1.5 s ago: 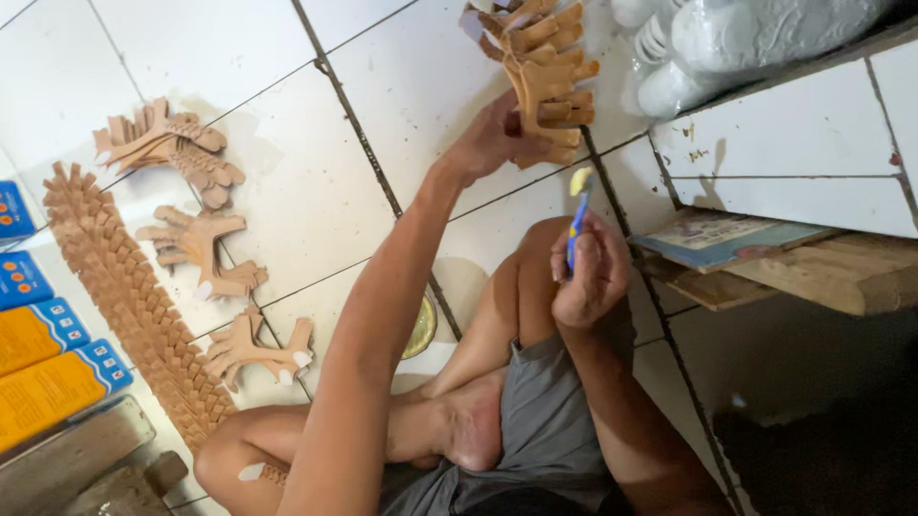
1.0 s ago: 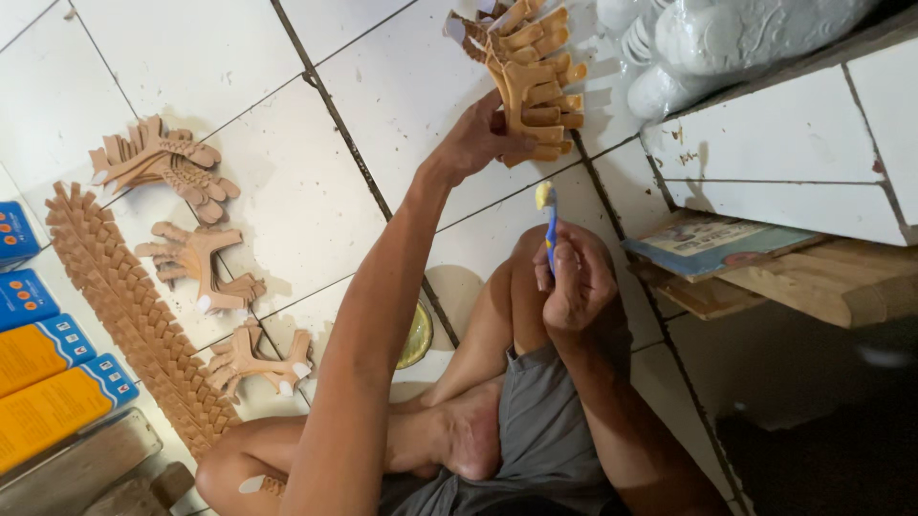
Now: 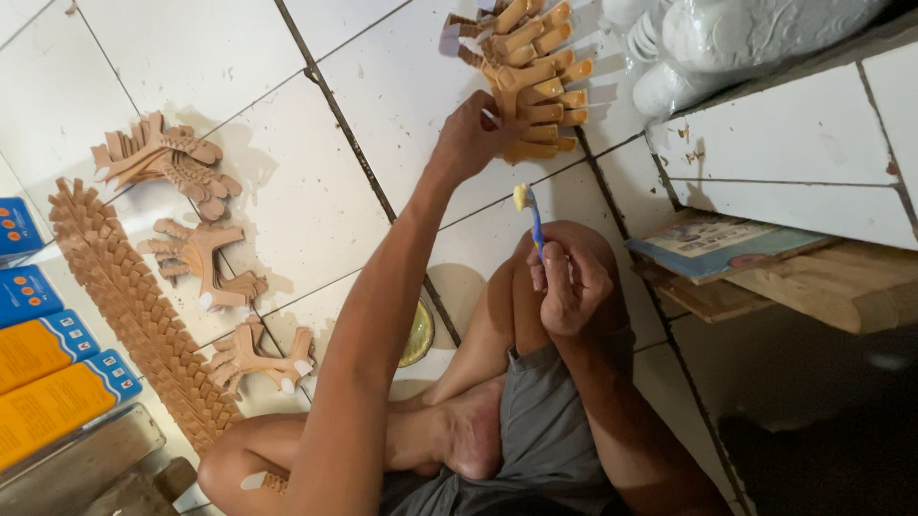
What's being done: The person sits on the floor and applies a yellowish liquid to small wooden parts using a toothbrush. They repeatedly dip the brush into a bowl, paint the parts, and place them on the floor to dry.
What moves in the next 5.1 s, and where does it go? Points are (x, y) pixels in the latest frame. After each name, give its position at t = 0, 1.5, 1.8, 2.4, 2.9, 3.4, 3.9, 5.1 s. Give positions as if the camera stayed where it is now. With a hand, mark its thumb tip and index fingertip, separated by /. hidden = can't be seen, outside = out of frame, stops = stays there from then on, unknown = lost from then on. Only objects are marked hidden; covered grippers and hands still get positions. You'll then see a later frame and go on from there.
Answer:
blue toothbrush: (535, 225) (518, 218) (511, 212) (512, 186) (419, 394) (370, 502) (401, 363) (395, 447)
tan branched sandal strap piece: (273, 482) (273, 482) (273, 482) outside outside outside outside outside
left hand: (521, 128)/(500, 114) (510, 113)/(494, 105) (399, 292)/(399, 287) outside (355, 503)/(337, 488) outside/(366, 493) outside/(360, 487) (372, 482)/(389, 462)
right hand: (552, 244)/(537, 240) (538, 240)/(524, 238) (531, 238)/(524, 232) (540, 213)/(529, 208) (416, 415)/(402, 383) (376, 487)/(349, 476) (403, 390)/(406, 385) (382, 452)/(368, 437)

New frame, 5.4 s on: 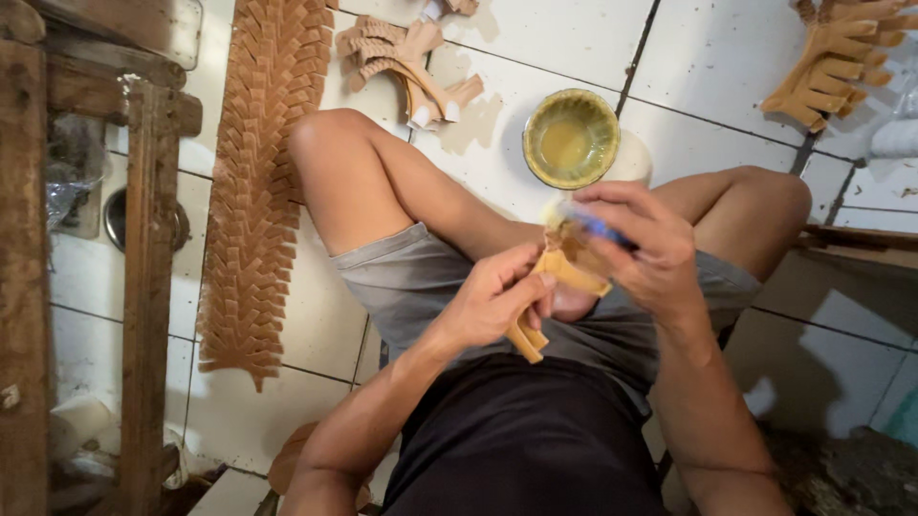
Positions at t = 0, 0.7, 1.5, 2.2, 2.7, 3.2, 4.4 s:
blue toothbrush: (591, 225) (621, 238) (605, 200) (654, 153) (633, 203) (611, 203) (614, 214)
tan branched sandal strap piece: (551, 275) (515, 206) (493, 217) (444, 232) (534, 247) stops
left hand: (547, 279)/(554, 285) (514, 199)/(528, 184) (480, 200)/(484, 193) (449, 207)/(442, 201) (553, 219)/(551, 199) (549, 227)/(555, 203) (553, 218)/(546, 168)
right hand: (584, 226)/(587, 198) (589, 244)/(588, 239) (593, 218)/(589, 206) (683, 170)/(691, 174) (656, 232)/(659, 212) (645, 223)/(640, 203) (646, 234)/(643, 222)

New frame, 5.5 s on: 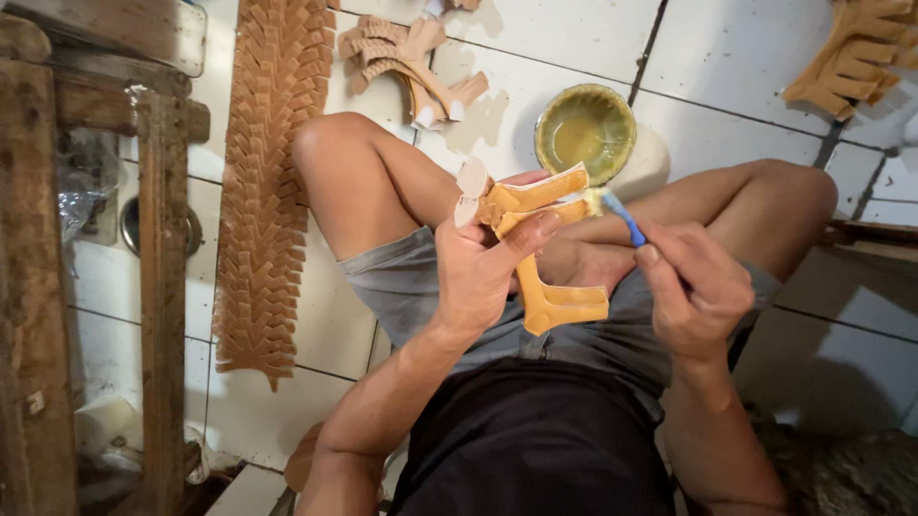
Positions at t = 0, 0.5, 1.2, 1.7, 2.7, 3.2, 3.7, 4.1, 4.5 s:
blue toothbrush: (625, 218) (616, 227) (636, 182) (635, 259) (628, 258) (627, 239) (597, 141) (793, 157) (645, 225)
tan branched sandal strap piece: (525, 258) (534, 258) (527, 262) (531, 248) (529, 242) (521, 222) (452, 221) (435, 212) (494, 204)
left hand: (550, 225)/(543, 179) (555, 225)/(551, 183) (550, 233)/(546, 184) (547, 210)/(536, 165) (542, 211)/(531, 166) (568, 276)/(580, 252) (507, 245)/(511, 230) (491, 229)/(493, 201) (560, 236)/(573, 202)
right hand: (648, 246)/(649, 231) (650, 251)/(643, 235) (663, 219)/(666, 202) (599, 267)/(602, 238) (589, 259)/(589, 246) (592, 234)/(601, 214) (614, 156)/(615, 152) (792, 187)/(800, 171) (665, 250)/(666, 233)

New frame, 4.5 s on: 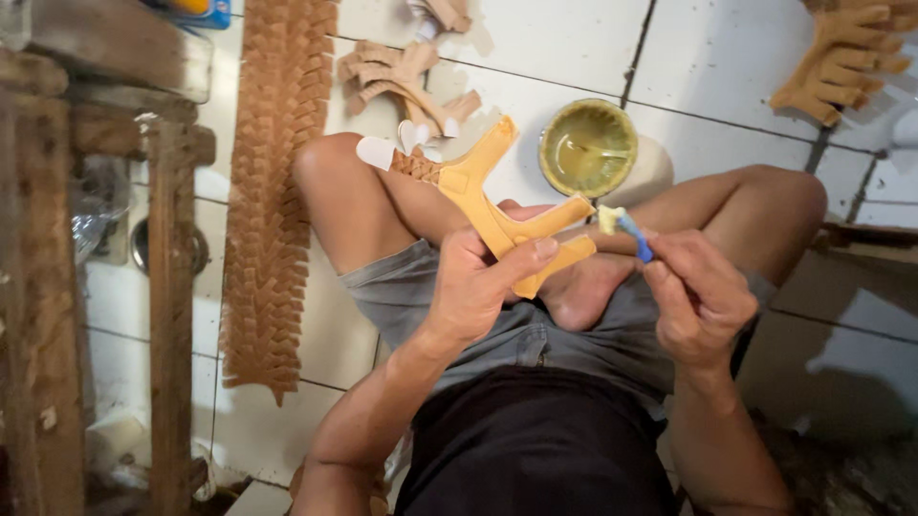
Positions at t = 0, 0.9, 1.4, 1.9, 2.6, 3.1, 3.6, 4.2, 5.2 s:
blue toothbrush: (634, 234) (678, 189) (620, 219) (622, 243) (829, 172) (795, 162) (785, 158) (787, 156) (773, 158)
tan branched sandal strap piece: (485, 218) (476, 230) (475, 225) (483, 220) (601, 108) (749, 40) (686, 58) (760, 48) (770, 60)
left hand: (548, 247)/(561, 213) (538, 252)/(546, 216) (542, 239)/(547, 201) (548, 247)/(556, 208) (624, 162)/(612, 134) (731, 100)/(730, 69) (679, 62)/(661, 78) (747, 47)/(750, 36) (765, 56)/(758, 53)
right hand: (654, 257)/(654, 240) (687, 228)/(682, 212) (646, 252)/(643, 238) (657, 261)/(653, 247) (818, 187)/(805, 177) (792, 186)/(776, 183) (786, 184)/(769, 180) (787, 185)/(773, 179) (775, 181)/(766, 178)

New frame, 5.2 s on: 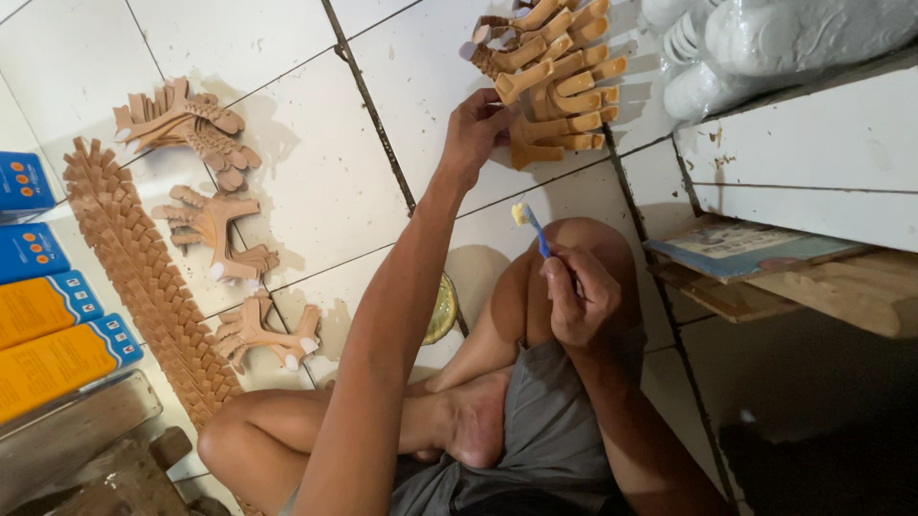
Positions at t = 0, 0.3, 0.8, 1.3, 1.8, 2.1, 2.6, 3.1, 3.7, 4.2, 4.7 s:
blue toothbrush: (539, 235) (537, 235) (534, 234) (534, 234) (530, 224) (524, 218) (518, 217) (523, 207) (525, 197) (530, 210) (521, 212)
stack of tan sandal strap pieces: (262, 334) (262, 334) (262, 334) (262, 334) (262, 334) (262, 334) (262, 334) (262, 334) (237, 330) (233, 330) (273, 421)
left hand: (514, 106)/(513, 99) (513, 110)/(511, 104) (505, 101)/(507, 101) (503, 101)/(501, 99) (446, 377)/(470, 391) outside outside (214, 383)/(208, 365) (278, 309)/(221, 340) (264, 313)/(208, 344) (285, 422)/(245, 417)
right hand: (552, 256)/(548, 252) (551, 257)/(548, 249) (549, 255)/(545, 248) (549, 255)/(547, 248) (544, 247)/(541, 247) (540, 243)/(543, 248) (532, 240)/(533, 237) (537, 235)/(540, 229) (542, 225)/(541, 218) (545, 235)/(543, 230) (528, 240)/(520, 241)

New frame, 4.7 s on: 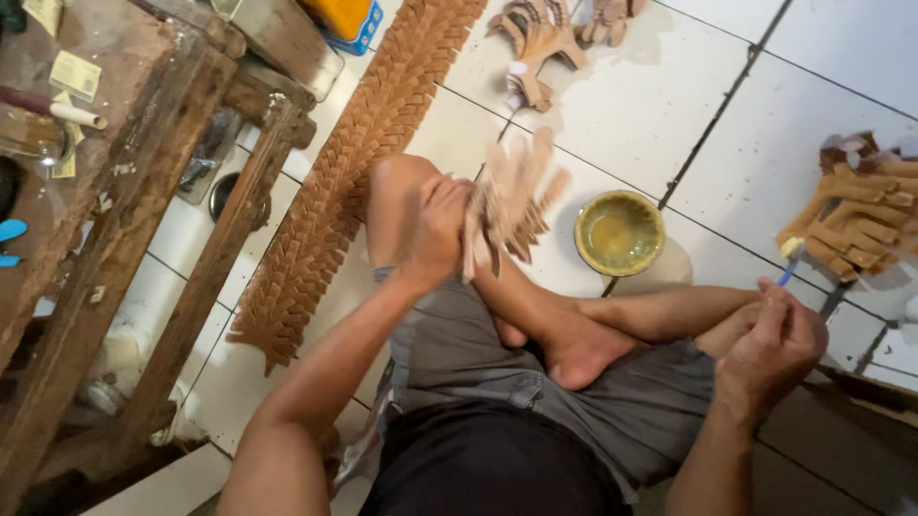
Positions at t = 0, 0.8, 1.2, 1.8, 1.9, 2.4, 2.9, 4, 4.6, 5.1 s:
blue toothbrush: (787, 272) (558, 239) (529, 246) (528, 252) (528, 253) (533, 253) (578, 247) (640, 344) (648, 328) (623, 240)
stack of tan sandal strap pieces: (505, 204) (474, 327) (391, 283) (371, 268) (384, 275) (417, 296) stops
tan branched sandal strap piece: hidden hidden hidden (433, 266) (437, 265) (430, 279) (433, 284) (548, 271) (546, 268) (498, 268)
left hand: (483, 214)/(477, 181) (497, 326)/(496, 315) (410, 281)/(446, 270) (444, 288)/(403, 282) (456, 288)/(418, 275) (434, 294)/(410, 276) (439, 299)/(416, 296) (522, 217)/(550, 240) (525, 229)/(543, 238) (473, 228)/(487, 228)
right hand: (767, 293)/(751, 288) (548, 253)/(517, 268) (515, 251)/(497, 253) (514, 257)/(495, 257) (515, 260)/(497, 260) (520, 258)/(501, 260) (566, 246)/(544, 248) (602, 329)/(612, 315) (605, 319)/(610, 317) (643, 256)/(644, 253)

